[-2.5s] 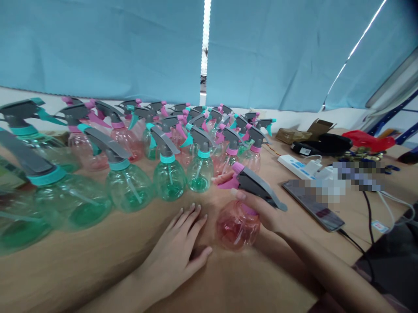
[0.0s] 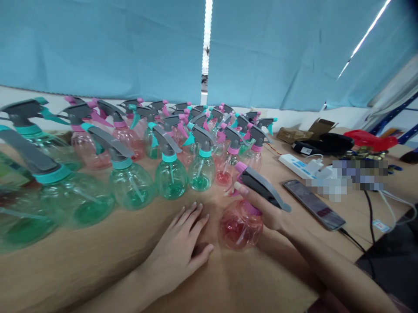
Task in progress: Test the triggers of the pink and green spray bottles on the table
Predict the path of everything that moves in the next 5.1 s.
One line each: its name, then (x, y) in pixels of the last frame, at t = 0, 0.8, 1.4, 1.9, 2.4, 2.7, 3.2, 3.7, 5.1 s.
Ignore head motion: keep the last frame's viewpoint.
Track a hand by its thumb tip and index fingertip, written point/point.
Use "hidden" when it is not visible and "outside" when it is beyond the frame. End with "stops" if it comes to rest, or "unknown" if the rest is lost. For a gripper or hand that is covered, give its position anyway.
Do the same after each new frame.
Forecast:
right hand: (234, 190)/(233, 196) (237, 193)/(225, 181) (237, 193)/(226, 188) (238, 193)/(227, 184) unknown

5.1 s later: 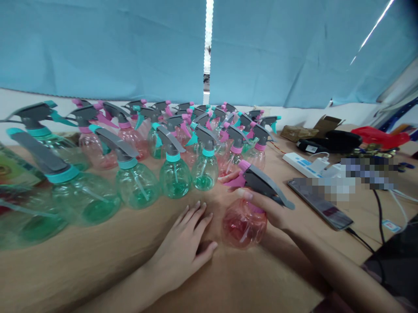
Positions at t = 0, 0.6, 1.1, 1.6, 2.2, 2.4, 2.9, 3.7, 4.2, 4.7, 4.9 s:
pink spray bottle: (246, 216) (248, 214) (250, 215) (248, 214) (247, 215) (247, 215) (248, 216) (251, 218) (252, 224) (244, 236) (248, 233)
right hand: (239, 192)/(230, 180) (237, 190)/(233, 190) (237, 188)/(238, 194) (237, 185)/(229, 180) (239, 186)/(229, 184) (238, 188)/(228, 177) (239, 186)/(229, 182) (239, 191)/(236, 186) (236, 192)/(231, 188) (237, 214)/(237, 191) (241, 220)/(246, 200)

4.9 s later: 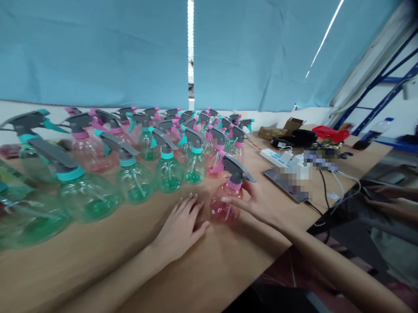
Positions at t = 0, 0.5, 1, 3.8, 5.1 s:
pink spray bottle: (228, 197) (255, 186) (259, 161) (254, 156) (254, 156)
left hand: (206, 222)/(203, 204) (216, 214)/(213, 199) (238, 203)/(234, 189) (150, 303)/(163, 269) unknown
right hand: (226, 198)/(229, 185) (257, 185)/(259, 178) (260, 157)/(263, 157) (99, 265)/(116, 257) outside

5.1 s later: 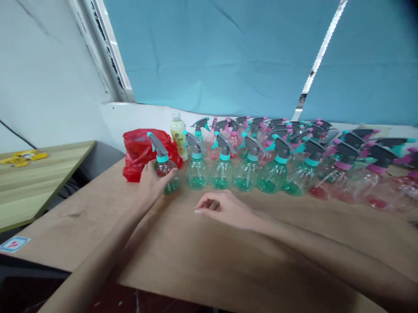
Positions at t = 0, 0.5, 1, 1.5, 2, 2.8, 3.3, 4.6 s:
green spray bottle: hidden (205, 208) (352, 210) (364, 208) (353, 194) stops
right hand: (199, 212)/(198, 213) (242, 225)/(233, 183) (358, 192)/(347, 173) (362, 176)/(350, 172) (340, 171)/(332, 168) (341, 168)/(336, 176) (342, 168)/(337, 174) (340, 173)/(331, 164)

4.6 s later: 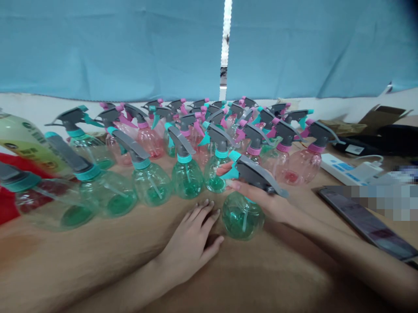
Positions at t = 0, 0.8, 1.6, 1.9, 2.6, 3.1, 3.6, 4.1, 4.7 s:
green spray bottle: (244, 209) (244, 209) (245, 209) (245, 210) (246, 210) (246, 210) (246, 209) (247, 210) (250, 214)
right hand: (230, 185)/(223, 172) (229, 182)/(224, 178) (230, 182)/(225, 180) (230, 185)/(222, 170) (230, 186)/(221, 167) (230, 185)/(222, 174) (229, 194)/(222, 163) (229, 189)/(222, 180) (236, 179)/(239, 195)

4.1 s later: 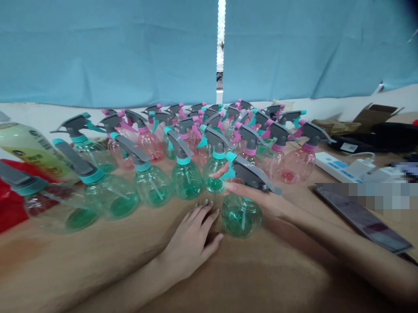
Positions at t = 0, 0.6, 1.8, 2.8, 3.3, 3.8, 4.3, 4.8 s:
right hand: (225, 188)/(219, 180) (231, 178)/(236, 193) (227, 185)/(222, 176) (229, 183)/(225, 181) (230, 180)/(230, 189) (228, 184)/(222, 176) stops

